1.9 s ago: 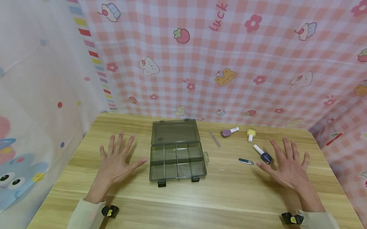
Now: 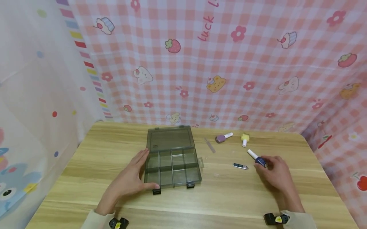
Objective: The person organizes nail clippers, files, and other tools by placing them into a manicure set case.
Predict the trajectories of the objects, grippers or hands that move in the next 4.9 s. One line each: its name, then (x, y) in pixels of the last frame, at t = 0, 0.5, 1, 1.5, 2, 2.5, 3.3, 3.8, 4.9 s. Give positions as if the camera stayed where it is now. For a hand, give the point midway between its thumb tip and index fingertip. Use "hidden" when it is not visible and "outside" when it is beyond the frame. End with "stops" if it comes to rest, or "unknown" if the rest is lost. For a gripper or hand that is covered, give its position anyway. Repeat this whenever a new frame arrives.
dark blue nail polish bottle: (258, 160) (258, 160) (258, 160) (257, 157) (250, 156) (239, 154) (221, 151) (208, 150) (190, 166)
right hand: (255, 158) (253, 158) (253, 158) (253, 156) (245, 155) (235, 155) (218, 152) (206, 151) (189, 166)

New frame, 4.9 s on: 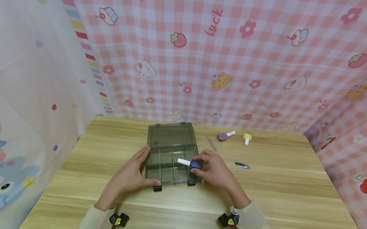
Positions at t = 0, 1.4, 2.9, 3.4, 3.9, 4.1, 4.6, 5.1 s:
dark blue nail polish bottle: (192, 164) (189, 173) stops
right hand: (191, 164) (193, 159) (228, 147) (230, 150) stops

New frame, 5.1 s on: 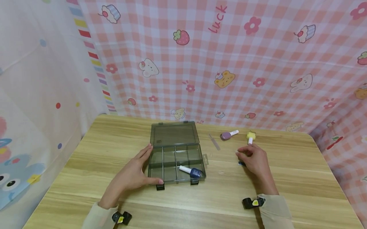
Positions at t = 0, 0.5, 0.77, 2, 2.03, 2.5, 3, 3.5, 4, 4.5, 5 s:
clear false nail tip: (236, 151) (237, 151) (235, 151) (216, 152) (215, 152) (205, 156) (197, 160) (188, 163) (176, 166) (172, 167) hidden
right hand: (235, 150) (235, 149) (233, 149) (214, 152) (213, 152) (204, 156) (197, 159) (188, 162) (177, 164) (172, 166) (172, 163)

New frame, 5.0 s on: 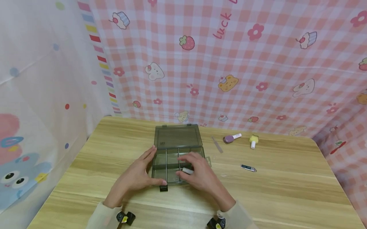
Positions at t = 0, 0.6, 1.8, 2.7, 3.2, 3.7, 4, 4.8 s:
clear false nail tip: (224, 176) (224, 176) (224, 176) (224, 176) (224, 175) (223, 174) (222, 174) (217, 170)
right hand: (176, 164) (185, 159) (212, 162) (220, 172) (221, 173) (220, 171) (220, 171) (215, 167)

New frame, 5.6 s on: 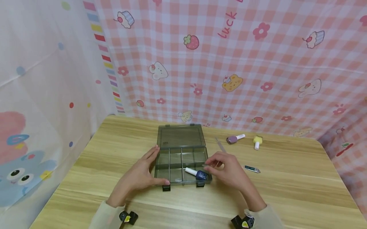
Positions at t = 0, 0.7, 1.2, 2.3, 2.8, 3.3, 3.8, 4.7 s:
clear false nail tip: (204, 165) (186, 165) (178, 168) hidden hidden hidden hidden hidden
right hand: (203, 165) (186, 164) (177, 167) (190, 154) (205, 149) (215, 148) (214, 154) (215, 155)

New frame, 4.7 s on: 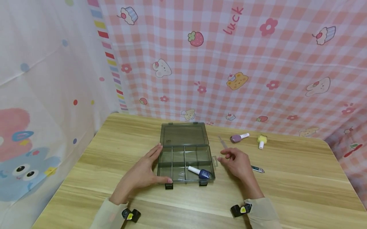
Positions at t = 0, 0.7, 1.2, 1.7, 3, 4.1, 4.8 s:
clear false nail tip: (221, 157) (220, 157) (218, 156) (209, 156) (182, 170) hidden hidden
right hand: (218, 154) (218, 154) (216, 152) (208, 152) (181, 168) (193, 154) (218, 148)

